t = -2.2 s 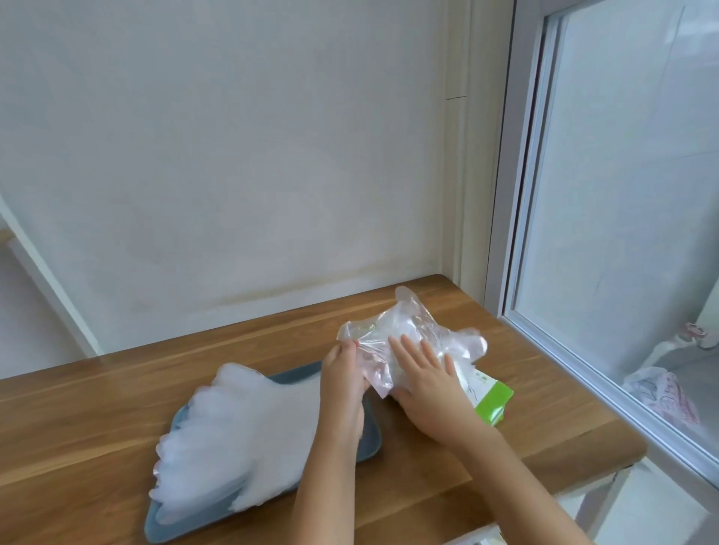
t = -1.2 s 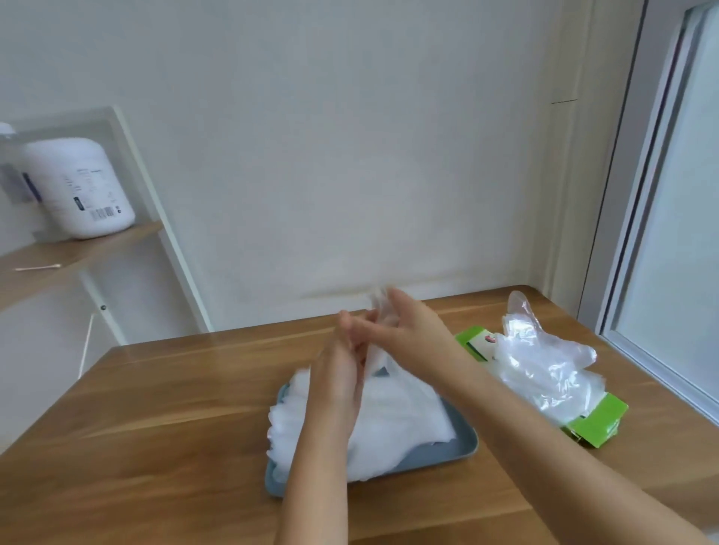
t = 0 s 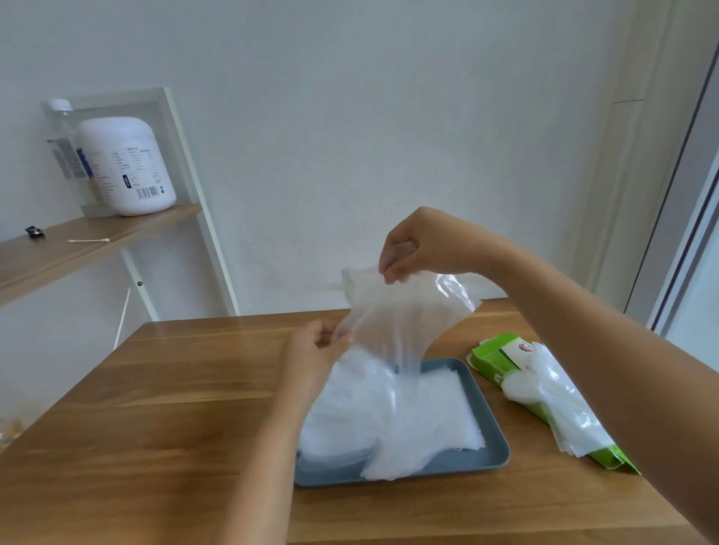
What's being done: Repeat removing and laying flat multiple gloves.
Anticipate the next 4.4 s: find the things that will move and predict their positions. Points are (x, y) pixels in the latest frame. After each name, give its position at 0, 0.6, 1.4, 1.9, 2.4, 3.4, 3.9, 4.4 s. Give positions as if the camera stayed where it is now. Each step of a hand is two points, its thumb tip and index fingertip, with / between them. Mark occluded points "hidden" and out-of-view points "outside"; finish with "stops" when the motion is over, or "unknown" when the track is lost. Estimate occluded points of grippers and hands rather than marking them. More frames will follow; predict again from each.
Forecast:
clear plastic glove: (395, 320) (375, 393) (386, 400) (390, 412) (398, 419) stops
clear plastic glove: hidden hidden hidden hidden hidden (602, 403) (622, 410) (611, 402)
left hand: (353, 334)/(349, 334) (334, 432)/(344, 420) (421, 422)/(407, 384) (437, 461)/(400, 381) (470, 396)/(448, 365) (559, 421)/(558, 439) (598, 358)/(609, 398) (578, 393)/(588, 407)
right hand: (389, 280)/(384, 276) (431, 410)/(426, 409) (442, 432)/(438, 441) (440, 432)/(426, 401) (592, 467)/(554, 362) (636, 369)/(623, 381) (591, 382)/(609, 383) (607, 372)/(593, 381)

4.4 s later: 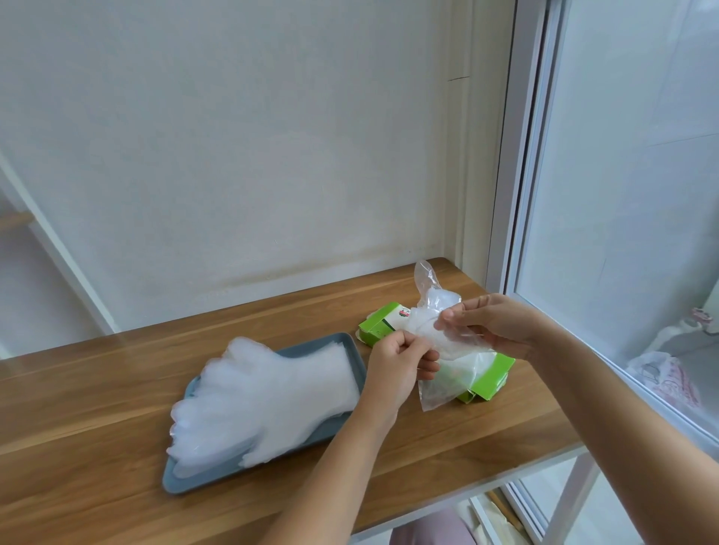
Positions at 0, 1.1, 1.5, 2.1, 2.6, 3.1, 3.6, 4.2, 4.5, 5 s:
clear plastic glove: (449, 343) (444, 290) (382, 267) (300, 314) (215, 369) (252, 389) (249, 388) (251, 395) (262, 394) (255, 401)
left hand: (427, 341)/(434, 351) (493, 411)/(464, 355) (407, 302)/(386, 289) (319, 328)/(302, 290) (211, 361)/(202, 376) (203, 342)/(199, 340) (297, 391)/(296, 361) (311, 419)/(276, 364) (300, 430)/(259, 368) (355, 357)/(359, 342)
right hand: (443, 318)/(436, 328) (467, 245)/(443, 257) (395, 234)/(426, 241) (277, 306)/(325, 315) (285, 353)/(297, 364) (312, 369)/(322, 372) (315, 368)/(325, 370) (284, 401)/(282, 368) (289, 407)/(299, 361) (424, 397)/(409, 343)

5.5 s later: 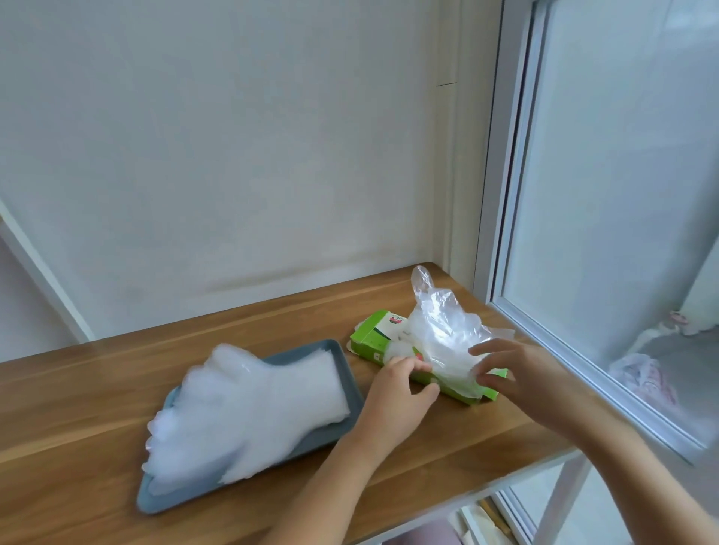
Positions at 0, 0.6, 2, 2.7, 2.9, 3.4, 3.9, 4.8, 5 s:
clear plastic glove: (452, 343) (448, 356) (435, 301) (359, 350) (325, 358) (213, 373) (237, 405) stops
left hand: (437, 381)/(435, 363) (443, 377)/(430, 346) (441, 360)/(398, 325) (383, 341)/(377, 327) (317, 364)/(310, 362) (183, 337)/(187, 371) (187, 384)/(165, 405) (293, 430)/(267, 375) (293, 436)/(251, 377)
right hand: (473, 379)/(465, 379) (453, 364)/(458, 366) (468, 285)/(490, 310) (342, 290)/(386, 340) (336, 295)/(356, 315) (277, 356)/(283, 355) (289, 369)/(298, 369) (274, 387)/(259, 368) (268, 408)/(267, 374)

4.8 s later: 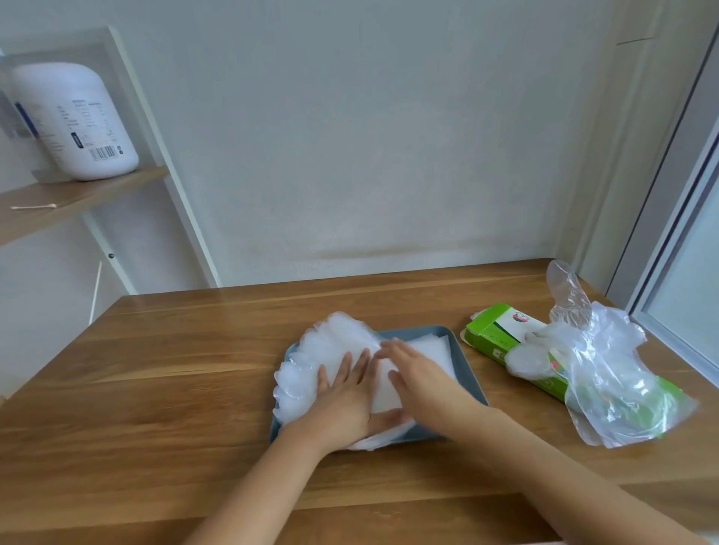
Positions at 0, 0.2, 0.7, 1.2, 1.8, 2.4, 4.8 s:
clear plastic glove: (357, 371) (356, 374) (371, 387) (371, 387) (371, 387) (371, 387) hidden
clear plastic glove: hidden hidden hidden (606, 372) (633, 354) (601, 321) (359, 367)
left hand: (406, 412)/(378, 351) (406, 418)/(363, 349) (382, 390)/(334, 344) (560, 401)/(537, 349) (592, 401)/(547, 327) (479, 306)/(486, 292) (412, 383)/(420, 370)
right hand: (391, 366)/(375, 343) (380, 384)/(378, 350) (405, 360)/(408, 329) (572, 432)/(586, 351) (659, 345)/(642, 365) (658, 277)/(627, 289) (425, 343)/(429, 352)

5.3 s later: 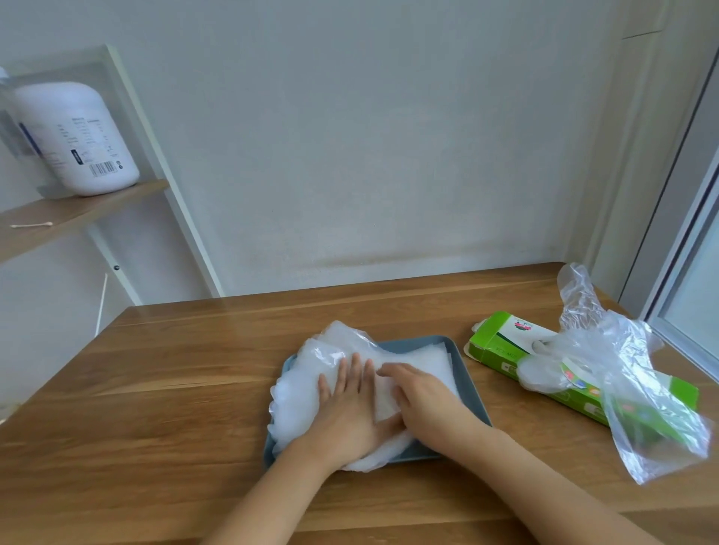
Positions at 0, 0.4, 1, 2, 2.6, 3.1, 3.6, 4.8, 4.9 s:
clear plastic glove: (635, 396) (635, 396) (635, 396) (689, 377) (662, 400) (438, 453) (343, 398) (353, 386) (355, 388)
left hand: (403, 413)/(367, 355) (383, 435)/(325, 368) (468, 361)/(478, 335) (587, 433)/(591, 377) (588, 384)/(544, 274) (452, 347)/(456, 363) (321, 353)/(307, 366) (406, 411)/(381, 363) (406, 412)/(380, 361)
right hand: (392, 379)/(373, 363) (374, 410)/(384, 358) (586, 386)/(536, 353) outside (579, 324)/(618, 354) (479, 387)/(465, 273) (401, 336)/(403, 351) (408, 372)/(379, 347) (389, 382)/(371, 355)

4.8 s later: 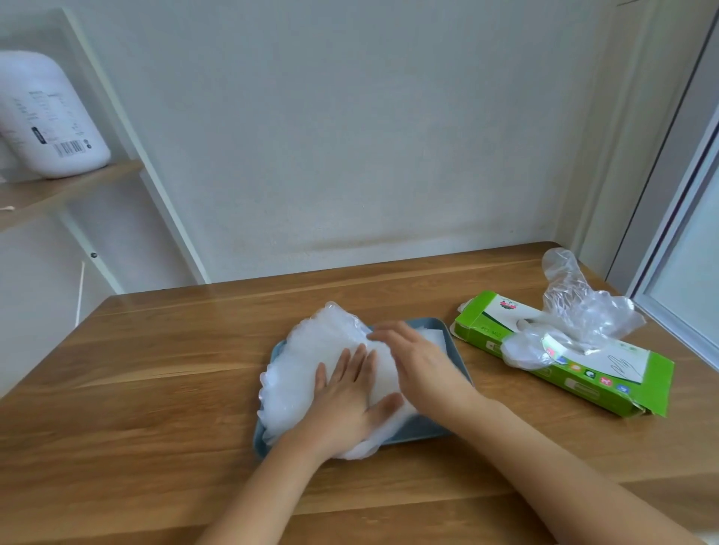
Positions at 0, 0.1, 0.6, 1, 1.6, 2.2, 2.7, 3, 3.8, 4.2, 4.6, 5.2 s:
clear plastic glove: (343, 371) (345, 373) (357, 385) (370, 413) (370, 413) (370, 413) (370, 413) hidden hidden hidden hidden hidden
clear plastic glove: (579, 301) (579, 301) (579, 301) (579, 301) (587, 315) (659, 362) (502, 356) (351, 314) (344, 377) (342, 368) (346, 368) (351, 373)
left hand: (397, 393)/(372, 346) (397, 394)/(371, 345) (379, 406)/(321, 344) (452, 339)/(439, 302) (592, 369)/(534, 317) (545, 248)/(523, 237) (434, 323)/(435, 337) (308, 270)/(307, 280) (319, 394)/(323, 402) (375, 356)/(381, 330) (394, 396)/(384, 353) (351, 424)/(318, 347)
right hand: (399, 354)/(370, 331) (380, 366)/(361, 339) (384, 374)/(389, 341) (565, 319)/(559, 304) (600, 303)/(604, 320) (574, 265)/(590, 289) (453, 269)/(468, 282) (388, 251)/(387, 249) (408, 371)/(403, 374) (424, 382)/(416, 383) (405, 364)/(404, 366) (373, 404)/(383, 343)

